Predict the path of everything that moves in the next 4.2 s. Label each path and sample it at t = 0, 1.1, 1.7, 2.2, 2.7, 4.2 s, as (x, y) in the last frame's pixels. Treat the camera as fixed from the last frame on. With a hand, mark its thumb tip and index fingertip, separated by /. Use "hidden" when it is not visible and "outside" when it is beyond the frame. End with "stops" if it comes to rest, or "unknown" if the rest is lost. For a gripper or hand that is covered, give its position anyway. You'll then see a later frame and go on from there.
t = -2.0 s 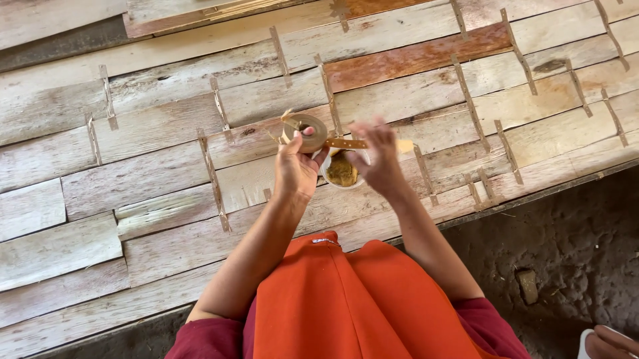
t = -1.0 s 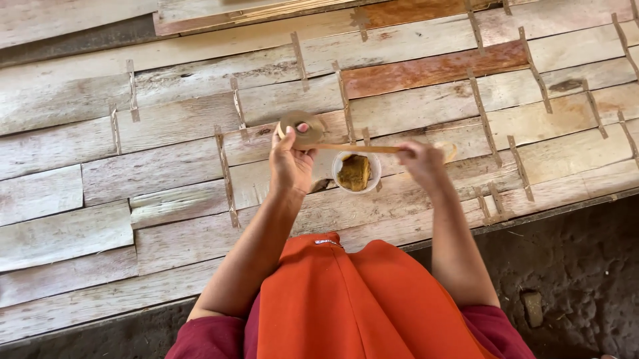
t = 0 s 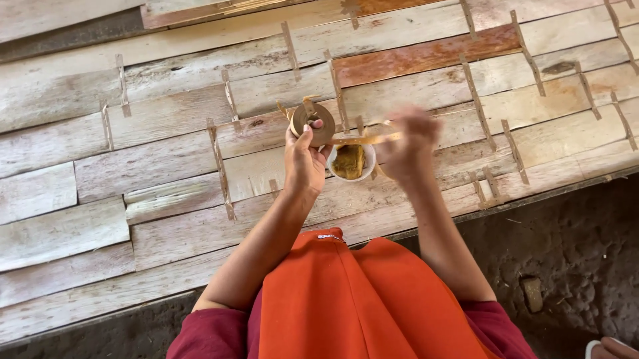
roll of brown paper tape: (313, 124) (277, 151) (276, 160) stops
clear plastic cup with yellow sponge: (350, 161) (350, 161) (168, 230) (160, 223) stops
long strip of perforated brown tape: (369, 140) (401, 164) (267, 201) (143, 190) (187, 190) (113, 293)
left hand: (307, 126)/(299, 119) (289, 147)/(273, 135) (155, 197)/(141, 182) (118, 214)/(140, 229) (148, 251)/(154, 263) outside
right hand: (381, 132)/(391, 120) (357, 162)/(364, 155) (171, 211)/(185, 201) (155, 149)/(156, 145) (231, 129)/(233, 124) (182, 250)/(176, 217)

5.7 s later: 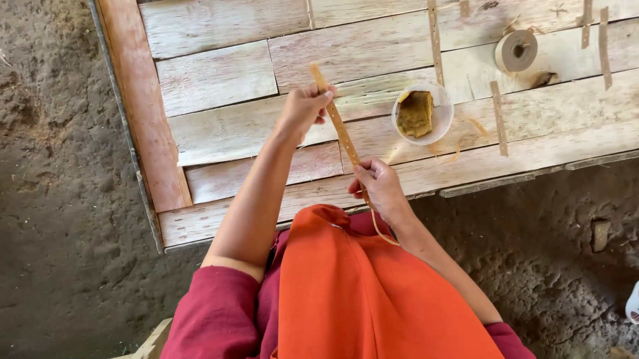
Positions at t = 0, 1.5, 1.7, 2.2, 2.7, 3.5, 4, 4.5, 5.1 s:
long strip of perforated brown tape: (348, 148) (341, 143) (342, 146) (344, 152) (389, 156) (400, 155) (413, 150) (409, 150) (404, 152)
left hand: (330, 94)/(333, 92) (328, 86)/(334, 75) (340, 104)/(336, 81) (341, 111)/(335, 80) (340, 118)/(345, 88) (348, 153)/(344, 125) (349, 164)/(345, 125) (348, 164)/(351, 142) (355, 182)/(351, 140)
right hand: (354, 167)/(354, 168) (341, 161)/(341, 170) (342, 163)/(341, 170) (344, 171)/(347, 185) (343, 171)/(342, 186) (342, 176)/(340, 188) (342, 183)/(342, 194) (347, 181)/(346, 191) (347, 189)/(348, 197)

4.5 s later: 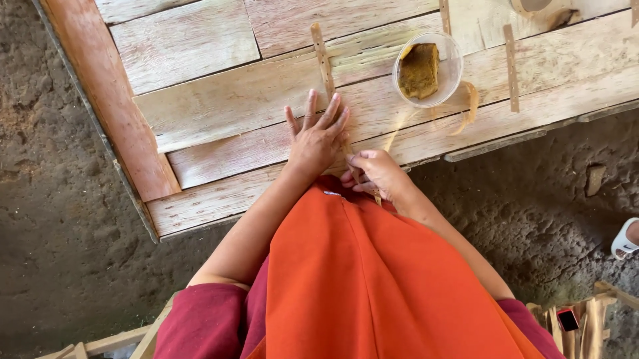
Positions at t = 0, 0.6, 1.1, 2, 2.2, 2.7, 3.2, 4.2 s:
long strip of perforated brown tape: (414, 117) (409, 119) (415, 116) (418, 107) (418, 103) (376, 109) (379, 129) (422, 125)
left hand: (347, 136)/(349, 111) (356, 156)/(349, 109) (335, 159)/(349, 111) (345, 112)/(334, 73) (347, 112)/(333, 72) (343, 109)/(332, 71) (322, 104)/(318, 67) (346, 109)/(329, 71)
right hand: (347, 156)/(347, 167) (347, 165)/(349, 172) (340, 161)/(345, 168) (321, 59)/(347, 42) (316, 51)/(347, 31) (309, 26)/(346, 3) (315, 72)/(341, 42) (338, 134)/(356, 105)

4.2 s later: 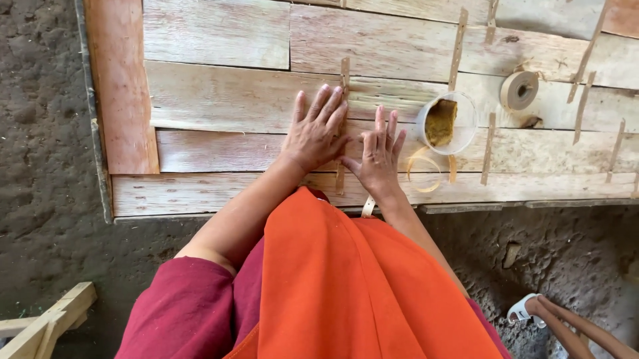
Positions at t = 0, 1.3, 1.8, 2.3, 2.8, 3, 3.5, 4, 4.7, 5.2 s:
long strip of perforated brown tape: (414, 175) (357, 155) (357, 129) (403, 168) (414, 175) (373, 183) (450, 124) (446, 111) (419, 161) (392, 171)
left hand: (351, 140)/(347, 102) (344, 130)/(347, 98) (340, 127)/(344, 94) (330, 127)/(344, 99) (327, 131)/(350, 105) (375, 161)/(382, 121) (415, 146)/(414, 160) (425, 137)/(425, 150) (418, 199)/(424, 187) (311, 186)/(328, 160)
right hand: (336, 160)/(361, 140) (333, 82)/(362, 75) (342, 49)/(372, 51) (335, 125)/(364, 113) (353, 159)/(366, 155) (382, 147)/(386, 146) (485, 100)/(498, 100) (422, 156)/(422, 126) (427, 141)/(433, 121) (341, 190)/(345, 187)

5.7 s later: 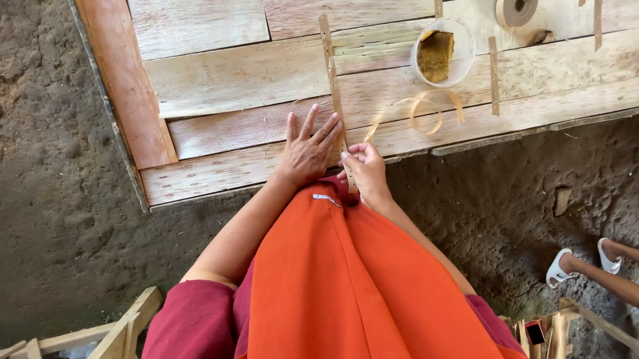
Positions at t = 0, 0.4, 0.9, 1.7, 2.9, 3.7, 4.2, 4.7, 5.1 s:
clear plastic cup with yellow sponge: (442, 54) (442, 54) (442, 54) (442, 54) (442, 54) (299, 83) (196, 101) stops
long strip of perforated brown tape: (399, 108) (403, 105) (402, 108) (415, 92) (437, 100) (411, 101) (262, 86) (284, 84) (253, 105)
left hand: (329, 148)/(342, 124) (332, 149)/(343, 126) (334, 164)/(347, 144) (338, 134)/(344, 126) (350, 78)/(367, 39) (277, 114)/(266, 77) (278, 133)/(294, 121) (239, 132)/(248, 151) (248, 117)/(256, 135)
right hand: (345, 154)/(352, 150) (344, 156)/(351, 151) (343, 157)/(351, 151) (388, 125)/(395, 119) (454, 73)/(463, 73) (323, 97)/(331, 83) (262, 67)/(273, 44) (355, 53)/outside (277, 102)/(251, 81)

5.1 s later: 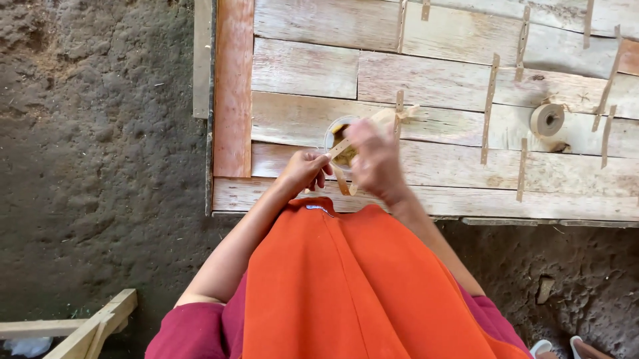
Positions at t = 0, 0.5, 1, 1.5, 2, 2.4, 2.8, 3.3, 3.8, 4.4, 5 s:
clear plastic cup with yellow sponge: (344, 142) (344, 142) (344, 142) (357, 142) (325, 132) stops
long strip of perforated brown tape: (339, 149) (355, 135) (325, 127) (432, 116) (383, 103) (365, 100) (357, 104) (355, 101) (337, 146) stops
left hand: (332, 157)/(332, 173) (332, 147)/(334, 165) (355, 135)/(370, 146) (387, 129)/(387, 140) (326, 92)/(336, 80) (361, 41)/(360, 42) (357, 45)/(356, 45) (355, 44)/(353, 37) (365, 58)/(368, 38) (364, 80)/(366, 41) (366, 93)/(369, 54)
right hand: (359, 150)/(347, 130) (320, 179)/(330, 145) (370, 134)/(353, 127) (453, 64)/(461, 50) (410, 37)/(412, 32) (368, 110)/(371, 103) (358, 114)/(358, 115) (355, 111)/(356, 113) stops

